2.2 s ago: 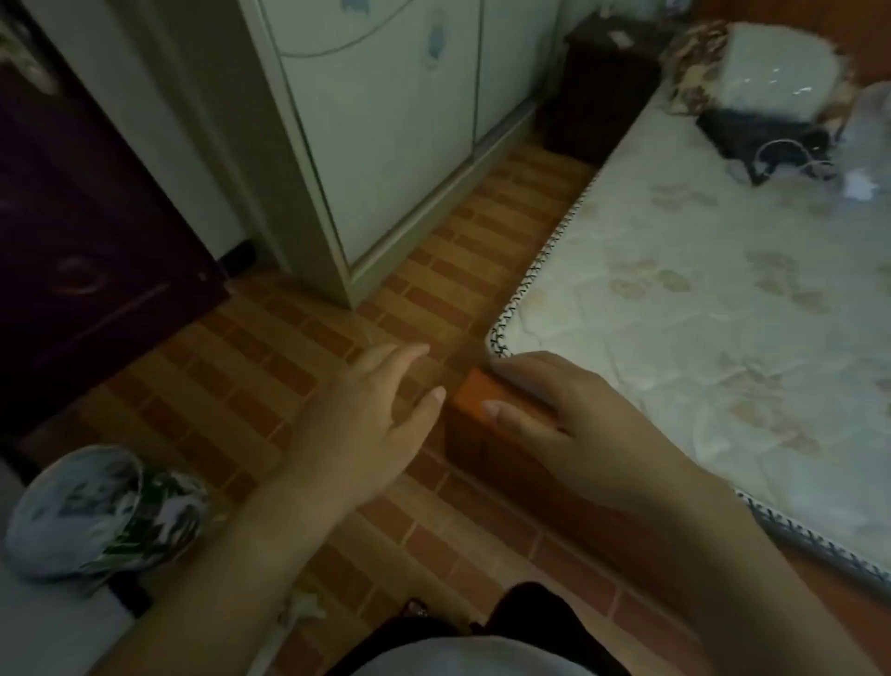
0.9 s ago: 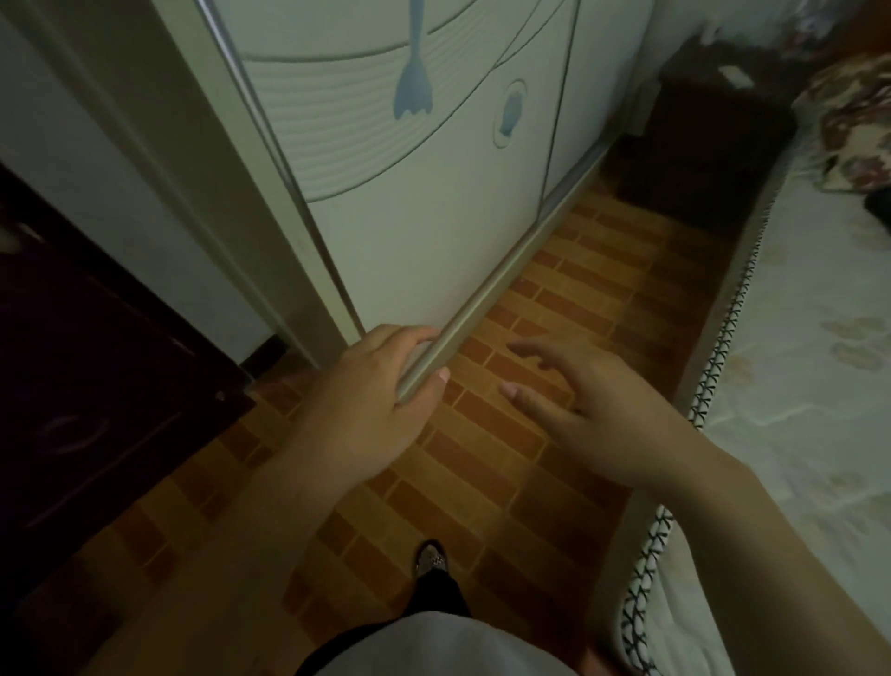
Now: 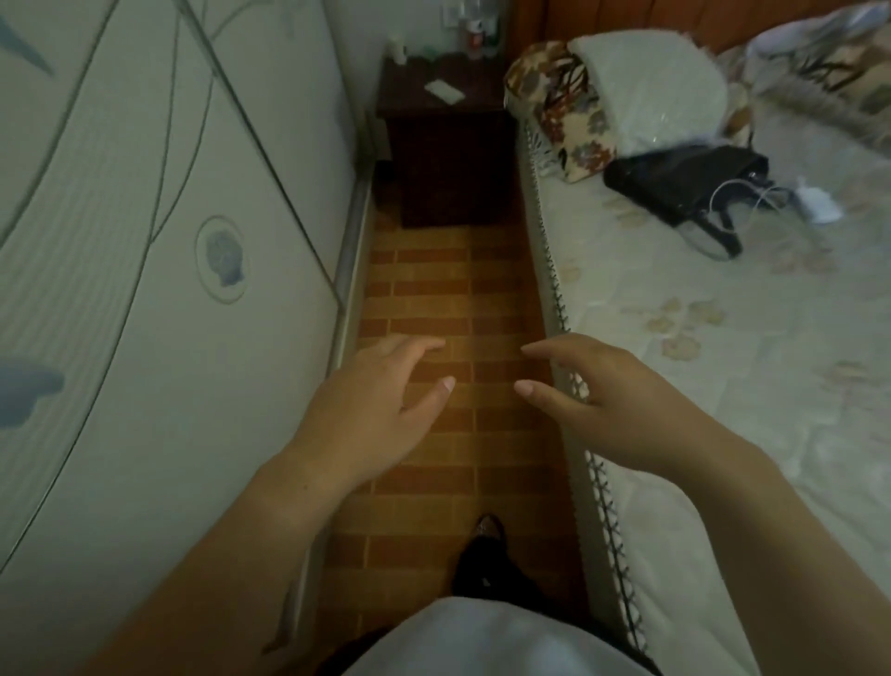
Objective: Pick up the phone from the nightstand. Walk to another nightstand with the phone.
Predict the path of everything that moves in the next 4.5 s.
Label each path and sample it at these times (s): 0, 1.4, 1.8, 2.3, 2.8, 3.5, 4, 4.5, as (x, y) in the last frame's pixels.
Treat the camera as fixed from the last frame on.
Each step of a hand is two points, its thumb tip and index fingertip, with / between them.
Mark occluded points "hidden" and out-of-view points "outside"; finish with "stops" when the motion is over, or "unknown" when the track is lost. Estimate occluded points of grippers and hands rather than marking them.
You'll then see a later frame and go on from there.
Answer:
white phone with a charm: (444, 92) (444, 92) (444, 92) (444, 92) (444, 92) (438, 91) (445, 21) outside
left hand: (456, 378)/(451, 335) outside outside (414, 9)/(413, 8) (416, 64)/(414, 65) (413, 77)/(412, 79) (419, 9)/(422, 11) outside
right hand: (518, 384)/(517, 342) outside outside (437, 12)/(447, 9) (428, 79)/(440, 70) (430, 95)/(442, 86) (434, 21)/(451, 18) outside

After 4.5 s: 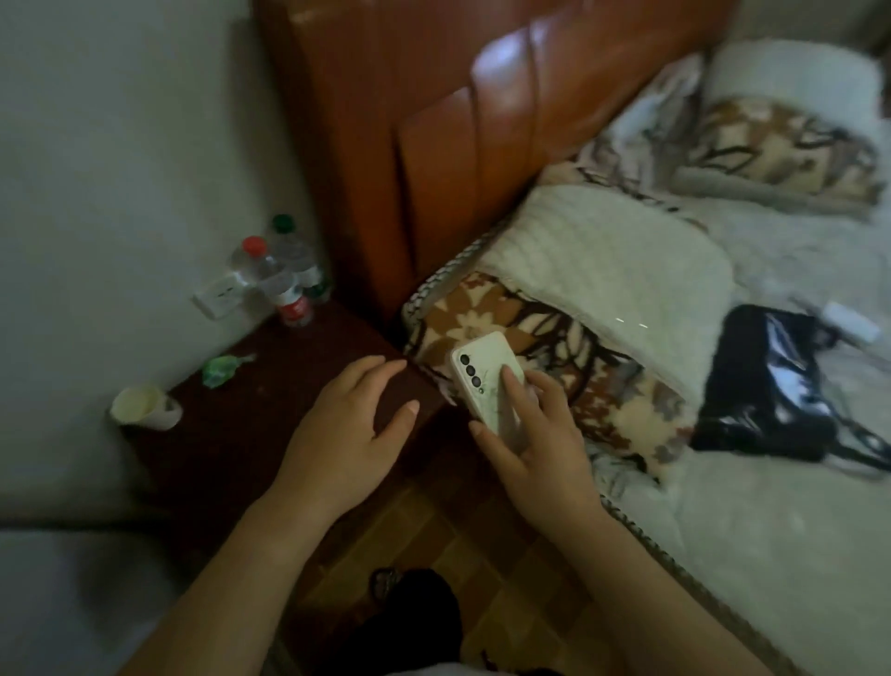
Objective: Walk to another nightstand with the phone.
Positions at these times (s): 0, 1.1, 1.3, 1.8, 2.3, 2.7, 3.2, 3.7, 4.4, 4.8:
left hand: (416, 399)/(407, 352) outside unknown

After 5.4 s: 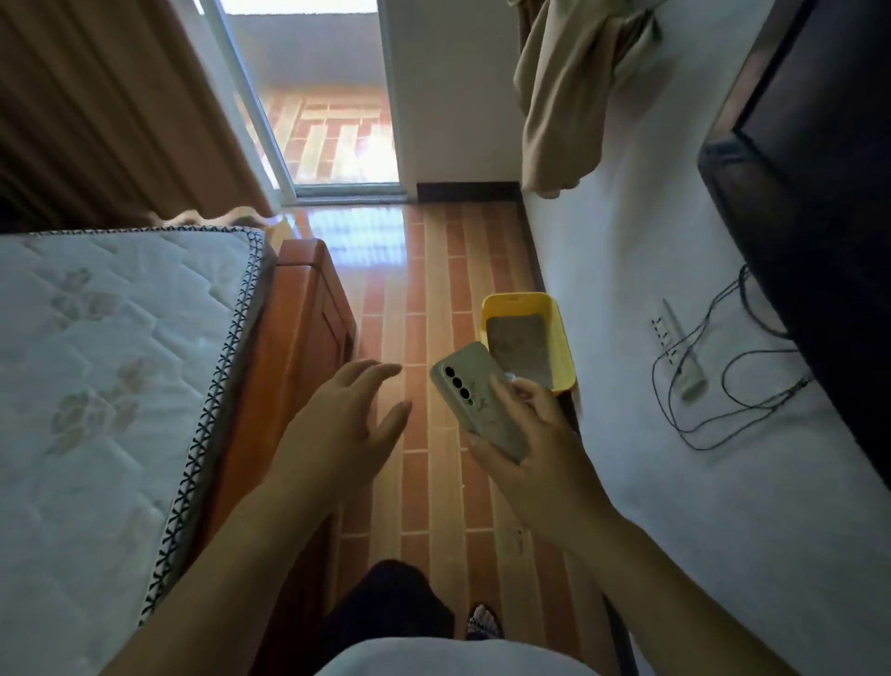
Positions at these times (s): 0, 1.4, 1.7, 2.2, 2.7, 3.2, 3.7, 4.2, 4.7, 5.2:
white phone with a charm: (484, 404) (302, 35) (239, 4) outside outside outside outside outside outside outside
left hand: (412, 400)/(405, 358) (278, 44)/(270, 43) (212, 11)/(203, 11) (99, 3)/(87, 6) outside outside outside outside outside outside
right hand: (467, 432)/(493, 364) (300, 35)/(300, 26) (237, 8)/outside outside outside outside outside outside outside outside

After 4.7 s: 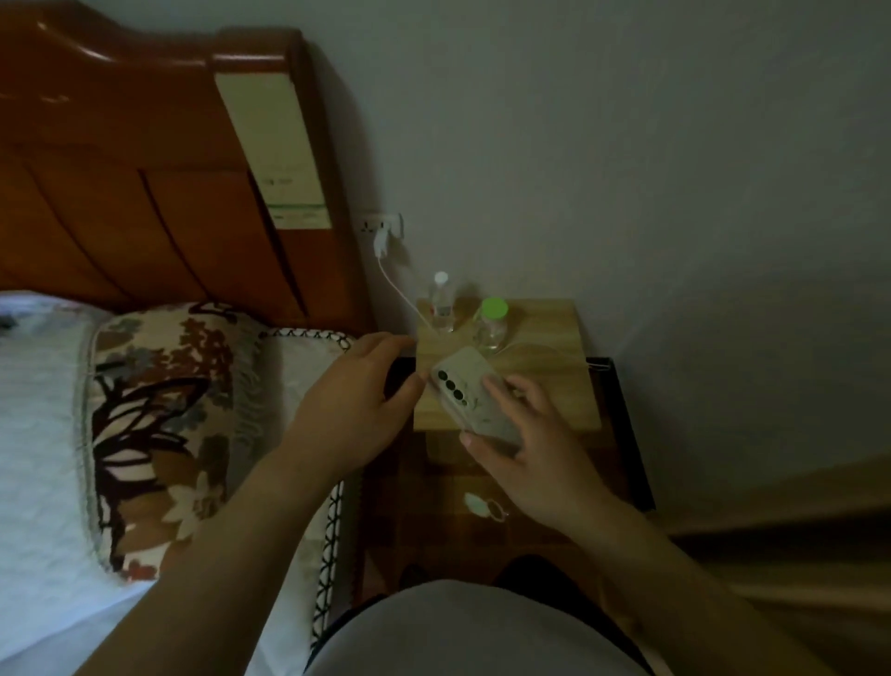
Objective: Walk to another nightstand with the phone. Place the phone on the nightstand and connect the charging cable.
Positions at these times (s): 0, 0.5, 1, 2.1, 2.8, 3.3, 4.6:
white phone with a charm: (479, 400) (551, 327) (622, 298) (556, 381) (566, 388) stops
white charging cable: (487, 358) (487, 358) (487, 358) (487, 358) (508, 340) (520, 351) (503, 358)
left hand: (427, 367)/(420, 331) (507, 301)/(501, 280) (600, 268)/(586, 255) (540, 378)/(538, 362) (553, 376)/(552, 360) (586, 373)/(587, 363) (554, 378)/(555, 377)
right hand: (464, 432)/(483, 371) (543, 343)/(555, 306) (625, 304)/(622, 285) (550, 393)/(553, 367) (594, 368)/(593, 366) (596, 364)/(594, 362) (593, 374)/(589, 371)

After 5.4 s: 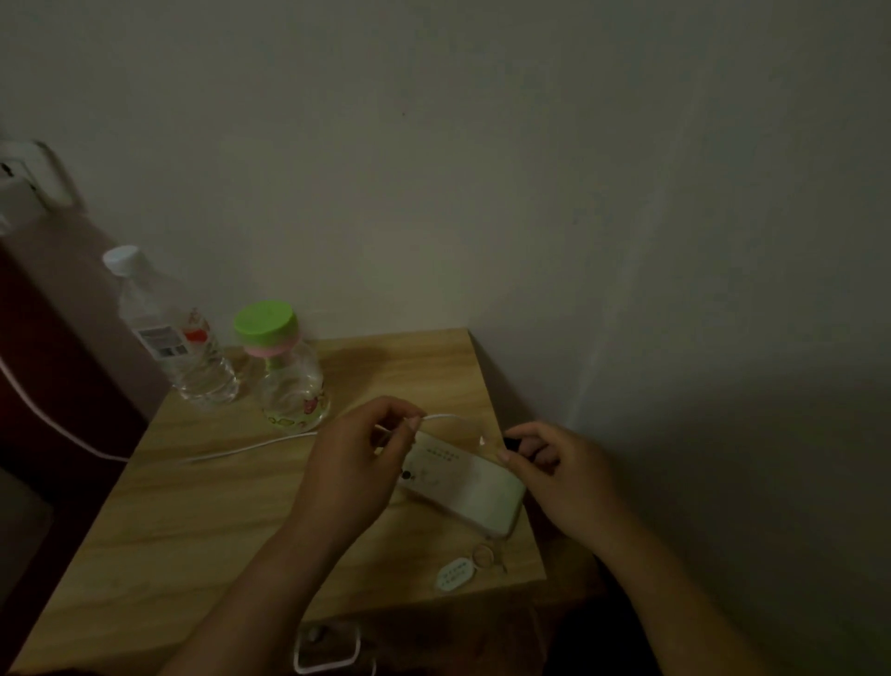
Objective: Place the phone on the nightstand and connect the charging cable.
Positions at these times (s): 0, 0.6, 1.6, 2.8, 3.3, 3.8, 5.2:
white phone with a charm: (459, 481) (459, 481) (454, 481) (415, 494) (407, 495) (405, 499) (391, 501)
white charging cable: (306, 435) (318, 434) (360, 447) (317, 461) (302, 469) stops
left hand: (415, 421)/(426, 422) (441, 486)/(444, 486) (498, 514)/(496, 453) (468, 536)/(463, 447) (458, 539)/(451, 451) (454, 544)/(449, 454) (453, 539)/(438, 456)
right hand: (498, 450)/(501, 434) (505, 429)/(502, 421) (550, 506)/(540, 497) (508, 500)/(500, 492) (503, 495)/(494, 483) (493, 505)/(486, 490) (478, 504)/(475, 492)

